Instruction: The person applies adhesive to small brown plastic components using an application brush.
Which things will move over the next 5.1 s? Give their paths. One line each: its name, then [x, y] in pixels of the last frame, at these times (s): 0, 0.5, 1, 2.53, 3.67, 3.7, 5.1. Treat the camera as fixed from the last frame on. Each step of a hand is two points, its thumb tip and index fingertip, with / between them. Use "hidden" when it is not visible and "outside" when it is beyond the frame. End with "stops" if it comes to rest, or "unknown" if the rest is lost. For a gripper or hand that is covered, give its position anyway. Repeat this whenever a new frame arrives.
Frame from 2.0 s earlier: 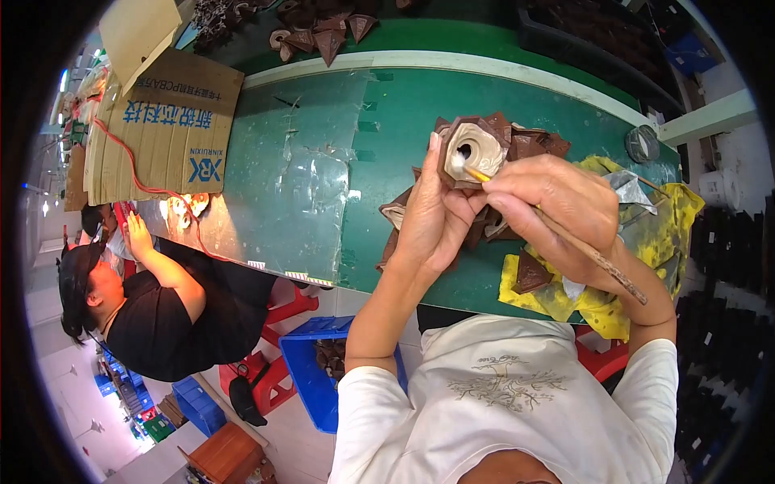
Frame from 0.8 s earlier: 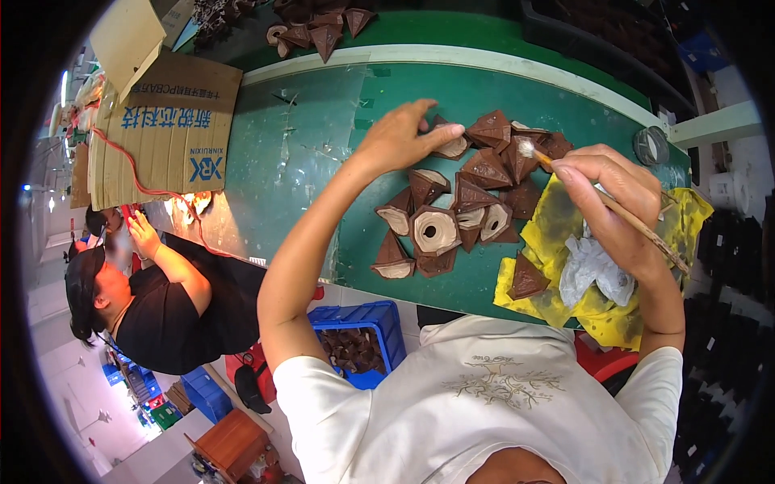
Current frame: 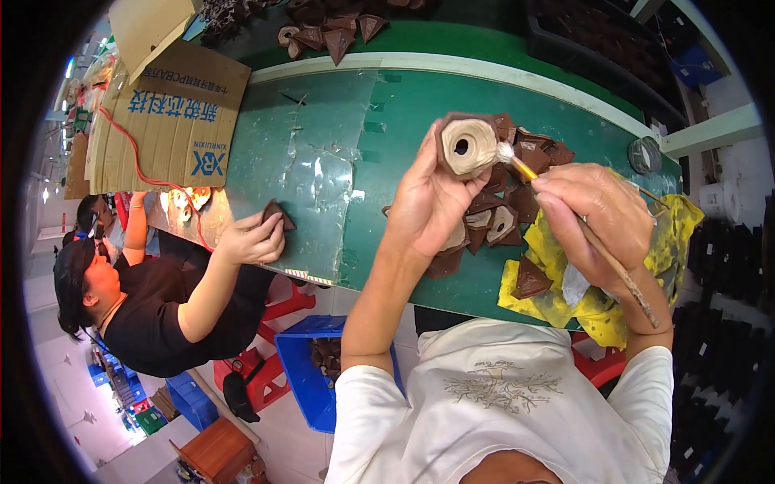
wooden glue brush: [576, 221] [545, 239] [566, 233] [572, 235] [635, 186] [633, 184] [591, 225]
brown plastic cone: [469, 145] [487, 167] [490, 167] [486, 175] hidden hidden hidden
brown plastic cone: [501, 125] [501, 125] [501, 125] [501, 125] [501, 125] [502, 124] [519, 154]
left hand: [428, 131]/[454, 110] [440, 143]/[461, 129] [440, 142]/[455, 130] [438, 150]/[456, 136] [491, 129]/[484, 96] [491, 133]/[485, 103] [456, 139]/[497, 129]
right hand: [539, 199]/[544, 185] [498, 208]/[506, 194] [522, 200]/[533, 188] [530, 213]/[535, 200] [606, 158]/[605, 154] [603, 157]/[602, 153] [546, 194]/[558, 182]

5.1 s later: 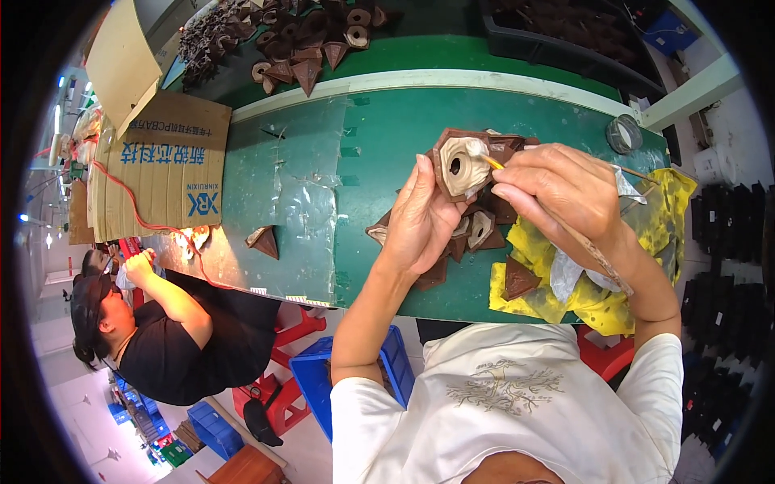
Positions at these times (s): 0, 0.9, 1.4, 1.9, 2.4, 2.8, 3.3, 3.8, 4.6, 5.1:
wooden glue brush: [557, 219] [557, 228] [558, 232] [585, 161] [632, 165] [623, 180] [565, 188] [577, 199] [569, 203] [572, 202]
brown plastic cone: [461, 163] [464, 167] [464, 165] [436, 60] hidden hidden hidden hidden hidden hidden
brown plastic cone: [505, 150] [505, 150] [505, 150] [505, 150] [507, 155] [478, 120] [480, 149] [475, 158] stops
left hand: [415, 156]/[457, 137] [418, 158]/[457, 141] [417, 157]/[458, 140] [394, 52]/[432, 55] [489, 183]/[517, 174] [437, 108]/[466, 109] [429, 138]/[477, 132] [422, 140]/[468, 136] [428, 145]/[469, 140] [429, 147]/[469, 140]
right hand: [507, 196]/[515, 182] [511, 209]/[515, 196] [510, 216]/[512, 205] [539, 135]/[535, 131] [600, 138]/[596, 134] [591, 155]/[586, 152] [513, 166]/[514, 153] [527, 171]/[533, 159] [518, 175]/[526, 169] [524, 181]/[531, 171]

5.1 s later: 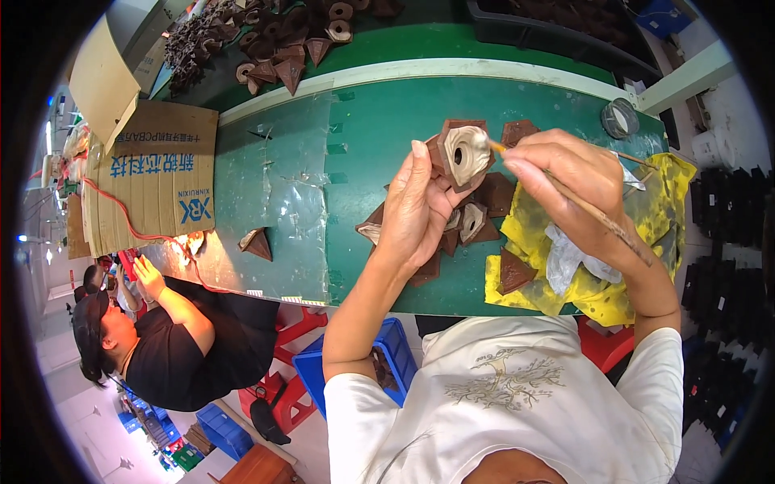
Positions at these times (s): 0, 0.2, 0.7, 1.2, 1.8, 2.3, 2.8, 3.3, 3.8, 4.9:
wooden glue brush: [564, 194] [555, 215] [546, 237] [568, 225] [602, 190] [588, 192] [515, 239] [467, 270] [496, 242] [513, 263]
brown plastic cone: [463, 154] [462, 153] [461, 158] [462, 163] [332, 20] hidden hidden hidden hidden hidden
brown plastic cone: hidden hidden hidden [286, 245] [288, 242] [289, 240] [358, 205] [387, 203] [402, 202] [422, 195]
left hand: [412, 141]/[454, 131] [410, 139]/[453, 130] [414, 144]/[463, 139] [413, 148]/[460, 138] [302, 21]/[335, 24] [298, 240]/[269, 218] [338, 181]/[359, 171] [363, 189]/[394, 167] [370, 183]/[404, 161] [377, 177]/[416, 161]
right hand: [513, 173]/[519, 162] [508, 187]/[513, 179] [497, 217]/[493, 203] [517, 192]/[527, 182] [567, 172]/[566, 165] [554, 178]/[552, 171] [469, 229]/[462, 218] [413, 250]/[413, 235] [447, 217]/[455, 204] [466, 232]/[468, 221]

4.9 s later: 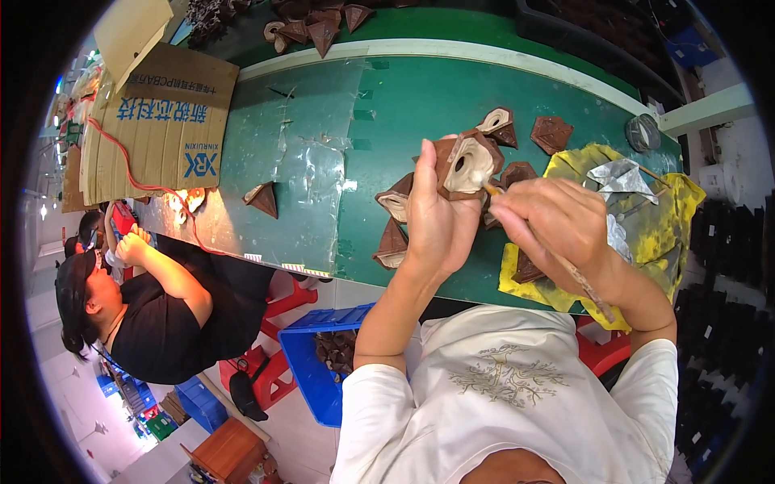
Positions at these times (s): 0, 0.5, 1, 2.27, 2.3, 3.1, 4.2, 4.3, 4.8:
wooden glue brush: [549, 247] [541, 254] [555, 250] [594, 184] [601, 181] [672, 145] [646, 219] [623, 218] [606, 202]
brown plastic cone: [467, 166] [470, 169] [461, 167] [363, 20] [374, 10] [401, 19] stops
brown plastic cone: [262, 198] [262, 198] [262, 198] [262, 198] [262, 198] [262, 198] [284, 194] [293, 190] [363, 180]
left hand: [415, 144]/[457, 134] [430, 143]/[472, 134] [421, 146]/[457, 133] [366, 20]/[382, 9] [347, 8]/outside [236, 217]/[213, 218] [250, 196]/[257, 189] [254, 194]/[261, 185] [315, 181]/[357, 140]
right hand: [505, 211]/[511, 198] [490, 235]/[495, 217] [511, 218]/[519, 206] [564, 161]/[564, 156] [559, 161]/[560, 156] [655, 132]/[655, 139] [621, 205]/[621, 202] [596, 207]/[599, 208] [586, 194]/[586, 192]

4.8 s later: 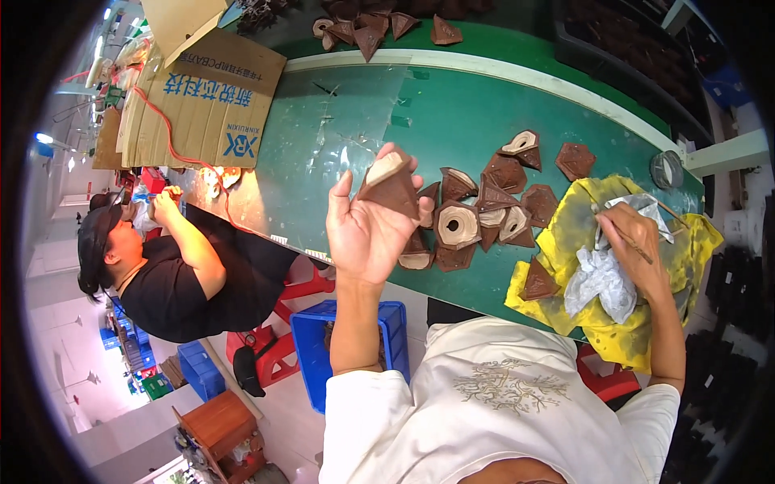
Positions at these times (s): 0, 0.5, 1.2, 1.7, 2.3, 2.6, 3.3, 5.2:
wooden glue brush: [621, 234] [618, 231] [648, 227] [603, 268] [603, 257] [591, 277] [605, 268] [607, 252]
brown plastic cone: [390, 184] [380, 175] [484, 192] [512, 198] [511, 199] [512, 198] [513, 202] [504, 195]
left hand: [349, 177]/[391, 145] [334, 188]/[371, 152] [439, 187]/[474, 165] [463, 183]/[507, 170] [465, 183]/[501, 164] [460, 177]/[506, 169] [466, 178]/[506, 171] [448, 171]/[494, 163]
right hand: [603, 223]/[604, 221] [601, 210]/[601, 208] [617, 204]/[619, 206] [557, 239]/[566, 227] [552, 226]/[568, 211] [548, 253]/[560, 240] [557, 245]/[567, 235] [560, 227]/[565, 218]

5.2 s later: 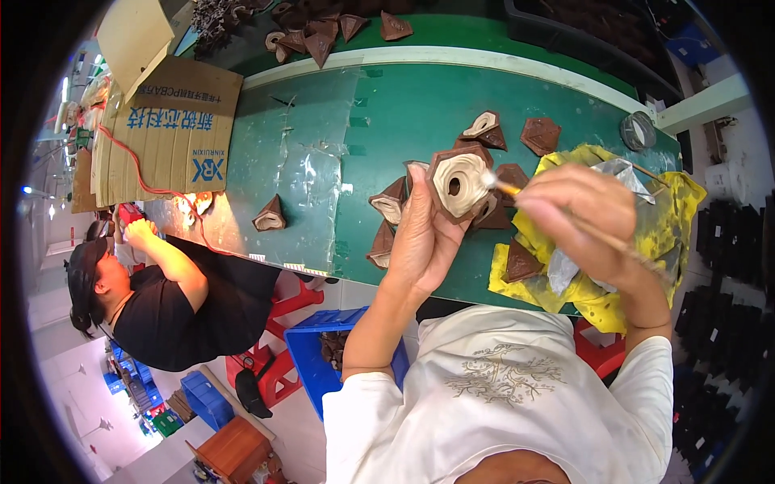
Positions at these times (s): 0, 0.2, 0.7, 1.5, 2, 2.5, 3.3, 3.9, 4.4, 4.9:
wooden glue brush: [579, 224] [598, 209] [609, 206] [622, 202] [577, 202] [554, 212] [578, 236] [559, 242] [566, 217] [639, 191]
brown plastic cone: [460, 183] [440, 159] [349, 35] [349, 35] [349, 35] [349, 35] [349, 35] [349, 35] [349, 35] hidden
brown plastic cone: [484, 129] [484, 129] [484, 129] [442, 80] [473, 138] [477, 152] [479, 152] [483, 157] [458, 125] hidden
left hand: [404, 168]/[452, 152] [388, 147]/[428, 130] [326, 33]/[350, 44] [426, 63]/[461, 70] [429, 131]/[474, 115] [439, 147]/[481, 129] [435, 143]/[479, 130] [447, 146]/[494, 132] [421, 115]/[467, 105] outside/[422, 5]
right hand: [525, 207]/[528, 196] [546, 196]/[550, 190] [567, 188]/[572, 187] [584, 179]/[588, 180] [524, 174]/[530, 158] [497, 190]/[501, 180] [522, 201]/[534, 193] [501, 214]/[507, 200] [505, 199]/[506, 190] [600, 162]/[603, 159]

